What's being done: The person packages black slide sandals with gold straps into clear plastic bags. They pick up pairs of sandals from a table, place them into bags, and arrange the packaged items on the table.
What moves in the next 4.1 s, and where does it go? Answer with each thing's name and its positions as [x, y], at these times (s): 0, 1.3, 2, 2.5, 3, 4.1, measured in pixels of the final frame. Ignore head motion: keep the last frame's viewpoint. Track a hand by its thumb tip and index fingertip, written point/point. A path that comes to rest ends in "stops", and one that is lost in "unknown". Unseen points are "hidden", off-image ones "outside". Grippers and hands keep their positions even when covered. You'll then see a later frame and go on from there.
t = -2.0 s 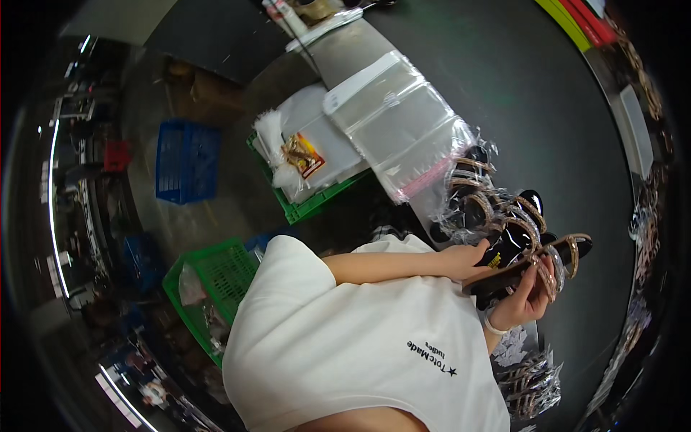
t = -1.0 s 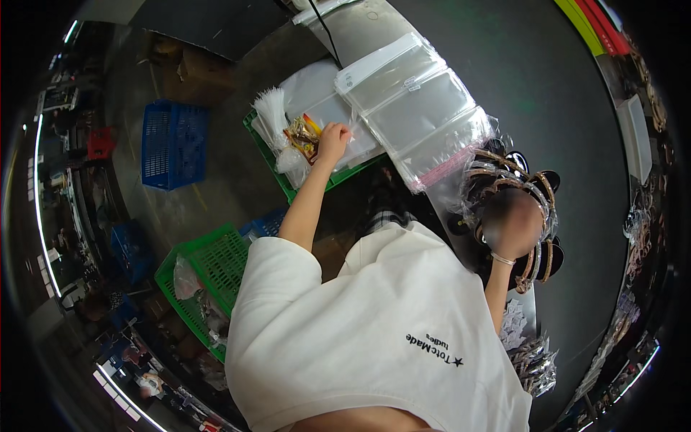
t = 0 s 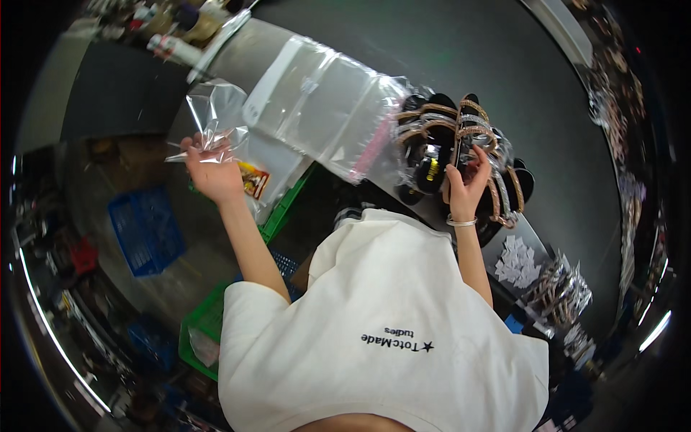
black slide sandal with gold straps: [470, 140] [503, 127] [503, 127] [480, 117] [546, 137] [520, 167]
clear plastic bag: [214, 121] [468, 166] [444, 150] [400, 93] [387, 106] [455, 114]
left hand: [187, 154]/[190, 140] [466, 136]/[472, 135] [412, 113]/[429, 113] [400, 103]/[393, 114] [426, 132]/[399, 110] [461, 119]/[454, 115]
right hand: [449, 168]/[472, 149] [509, 166]/[505, 159] [479, 158]/[478, 159] [452, 119]/[475, 127] [519, 161]/[519, 147] [519, 223]/[527, 208]

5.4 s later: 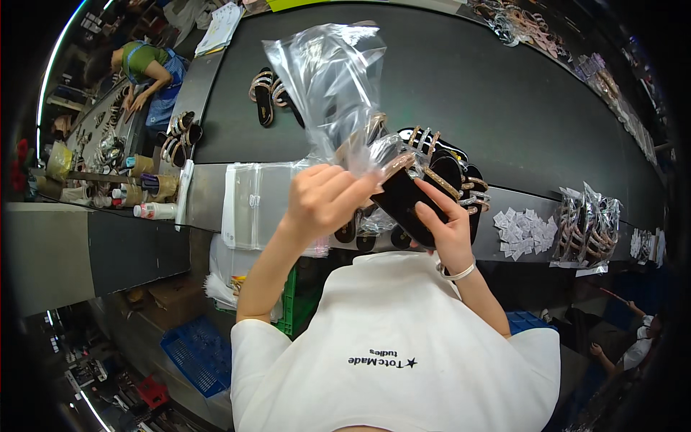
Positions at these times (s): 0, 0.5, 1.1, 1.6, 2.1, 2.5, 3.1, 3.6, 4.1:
black slide sandal with gold straps: [389, 178] [402, 142] [370, 167] [355, 180] [349, 152] [349, 152] [349, 152] [360, 136] [353, 188]
black slide sandal with gold straps: [432, 144] [432, 144] [432, 144] [444, 143] [398, 64] [350, 65] [528, 189] [500, 215] [497, 208]
black slide sandal with gold straps: [287, 97] [287, 97] [287, 97] [287, 97] [287, 97] [287, 97] [521, 170] [485, 208] [476, 197]
clear plastic bag: [333, 95] [367, 110] [371, 173] [358, 183] [348, 154] [348, 154] [348, 154] [360, 138] [354, 193]
clear plastic bag: hidden hidden [293, 172] [323, 182] [266, 178] [263, 200] [317, 178] [336, 189] [371, 236]
left hand: [371, 190]/[374, 178] [389, 197]/[388, 194] [316, 188]/[298, 178] [364, 206]/[347, 194] [236, 220]/[229, 221] [213, 229]/[209, 231] [324, 138]/[303, 130] [347, 143]/[332, 151] [362, 197]/[354, 199]
right hand: [423, 205]/[419, 179] [435, 180]/[428, 160] [386, 220]/[401, 191] [456, 159]/[467, 155] [391, 66]/[394, 75] [342, 68]/[345, 64] [533, 184]/[534, 186] [493, 222]/[492, 221] [400, 201]/[398, 197]

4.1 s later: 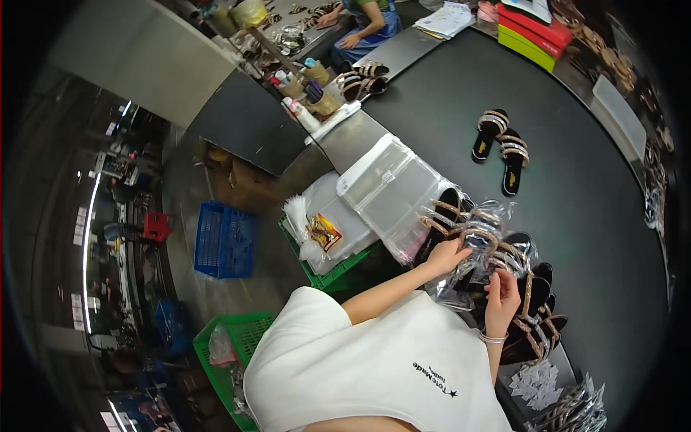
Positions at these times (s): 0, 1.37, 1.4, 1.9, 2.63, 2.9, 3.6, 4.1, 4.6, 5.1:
black slide sandal with gold straps: [475, 238] [545, 242] stops
black slide sandal with gold straps: [534, 313] [534, 313] [534, 313] [534, 313] [538, 341] [532, 310] [501, 282] [496, 266] [523, 232] [557, 306]
clear plastic bag: [473, 242] [547, 244] stops
clear plastic bag: [451, 283] [498, 319] [501, 317] [513, 292] [482, 252] [489, 264] [478, 257] [510, 222] [537, 225] [556, 308]
left hand: [473, 250]/[464, 246] [508, 274]/[513, 266] [509, 284]/[516, 277] [512, 284]/[517, 290] [509, 247]/[519, 259] [499, 241]/[508, 248] [495, 213]/[510, 218] [496, 283]/[516, 282] [515, 288]/[534, 288] [484, 308]/[500, 306]
right hand: [499, 278]/[499, 274] [521, 328]/[522, 329] [522, 326]/[524, 328] [513, 309]/[520, 313] [513, 342]/[517, 345] [508, 338]/[531, 333] [491, 324]/[514, 314] [483, 309]/[504, 295] [510, 286]/[535, 281] [537, 317]/[553, 319]

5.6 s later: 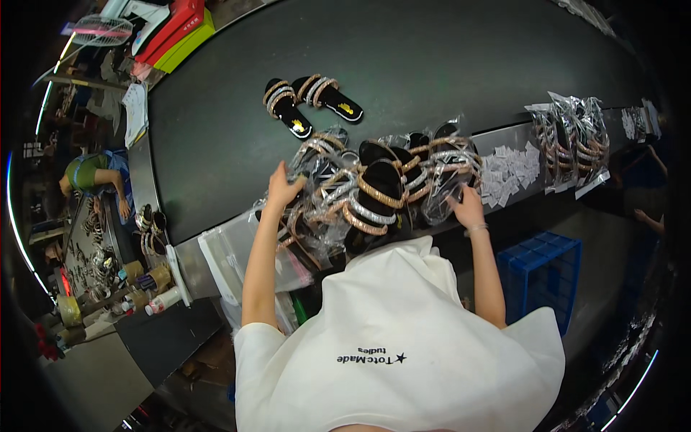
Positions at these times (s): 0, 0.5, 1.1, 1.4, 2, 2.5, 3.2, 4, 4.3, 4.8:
black slide sandal with gold straps: [315, 160] [301, 153] [304, 172] stops
black slide sandal with gold straps: [328, 97] [336, 88] [322, 89] [358, 87] [412, 145] [378, 142] [328, 167] [311, 172] stops
clear plastic bag: [315, 160] [302, 154] [304, 172] stops
clear plastic bag: hidden hidden hidden hidden hidden [262, 317] [198, 314] [325, 230] [329, 215] [321, 222]
left hand: [303, 180]/[284, 163] [291, 186]/[284, 187] [305, 248]/[304, 247] [271, 297]/[266, 300] [273, 293]/[272, 297] [254, 322]/[254, 320] [204, 318]/[196, 310] [294, 212]/[279, 206] [305, 212]/[320, 207] [291, 222]/[298, 222]
right hand: [450, 197]/[461, 186] [323, 112]/[330, 98] [328, 100]/[332, 101] [395, 129]/[392, 100] [428, 183]/[433, 165] [404, 191]/[411, 157] [366, 211]/[370, 171] [338, 218]/[345, 208] [351, 207]/[353, 200] [334, 211]/[340, 208]

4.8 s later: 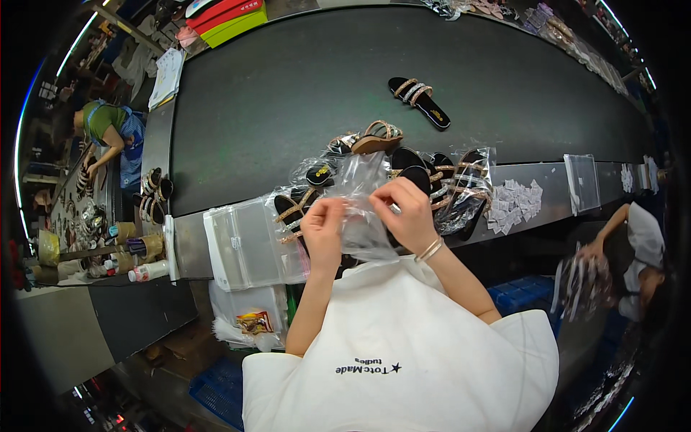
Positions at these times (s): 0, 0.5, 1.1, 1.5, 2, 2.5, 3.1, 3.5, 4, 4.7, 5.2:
black slide sandal with gold straps: [377, 139] [375, 137] [445, 30] [400, 130] [358, 200] [334, 174] [363, 161] [290, 219] [343, 151] [368, 194] [368, 194]
black slide sandal with gold straps: hidden hidden hidden hidden hidden hidden hidden [470, 202] [499, 189] [533, 98] [533, 98]
black slide sandal with gold straps: [466, 192] [466, 192] [466, 192] [466, 192] [466, 192] [466, 192] [466, 192] [466, 192] [466, 192] [471, 191] [431, 198]
clear plastic bag: [466, 192] [466, 192] [466, 192] [466, 192] [466, 192] [466, 192] [466, 192] [466, 192] [466, 192] [471, 191] [436, 196]
clear plastic bag: [362, 205] [257, 172] [292, 196] [317, 167] [299, 162] [313, 168] [346, 158] [282, 222] [339, 163] [367, 196] [367, 196]
clear plastic bag: hidden hidden hidden hidden hidden hidden hidden [336, 179] [333, 83] [396, 121] [302, 161]
left hand: [332, 201]/[339, 202] [253, 208]/[255, 211] [245, 200]/[250, 203] [266, 161]/[275, 156] [338, 189]/[343, 179] [377, 239]/[393, 234] [318, 245]/[325, 201] [306, 215]/[316, 209] [379, 148]/[363, 131] [381, 145]/[380, 133] [276, 189]/[264, 175]
right hand: [376, 197]/[382, 196] [352, 155]/[347, 131] [460, 91]/[462, 68] [408, 192]/[406, 176] [380, 230]/[383, 218] [369, 206]/[386, 183] [388, 223]/[396, 197] [474, 210]/[484, 203] [520, 180]/[523, 174] [476, 194]/[480, 170] [447, 182]/[452, 156]

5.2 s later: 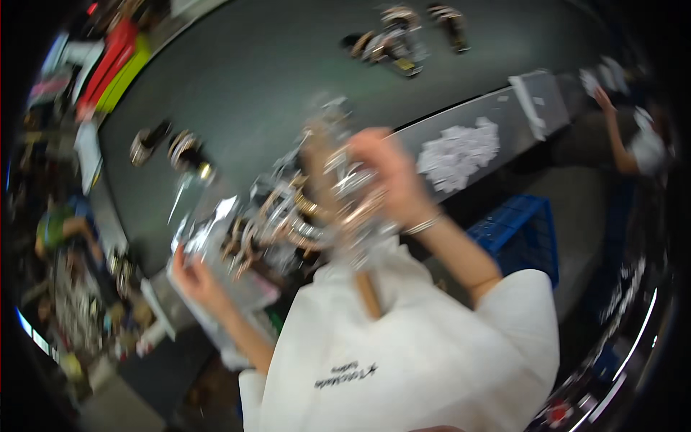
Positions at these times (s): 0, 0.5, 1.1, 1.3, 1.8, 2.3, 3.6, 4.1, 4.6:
black slide sandal with gold straps: [321, 128] [321, 128] [321, 128] [344, 122] [336, 119] stops
black slide sandal with gold straps: [345, 205] [291, 223] outside outside outside outside outside hidden hidden
black slide sandal with gold straps: [149, 143] [149, 143] [149, 143] [149, 143] [149, 143] [149, 143] [149, 143] [149, 143] [162, 132]
clear plastic bag: [321, 128] [321, 128] [321, 128] [344, 122] [335, 119] stops
clear plastic bag: [351, 200] [281, 208] outside outside outside outside outside hidden hidden
clear plastic bag: [205, 216] [202, 243] [199, 218] [202, 222] [230, 238] [221, 255] [233, 243] [182, 218] [187, 222]
left hand: [195, 256]/[179, 249] [186, 261]/[176, 255] [190, 253]/[180, 246] [211, 253]/[200, 252] [230, 252]/[218, 244] [232, 262]/[219, 253] [225, 234]/[217, 229] [169, 234]/[175, 236] [174, 238]/[177, 232]
right hand: [352, 189]/[348, 155] [297, 195]/[301, 166] [398, 0]/outside [341, 161]/[346, 141] [384, 189]/[391, 168] [322, 227]/[299, 195] [239, 247]/[236, 228] [185, 154]/[182, 147] [187, 144]/[180, 124]

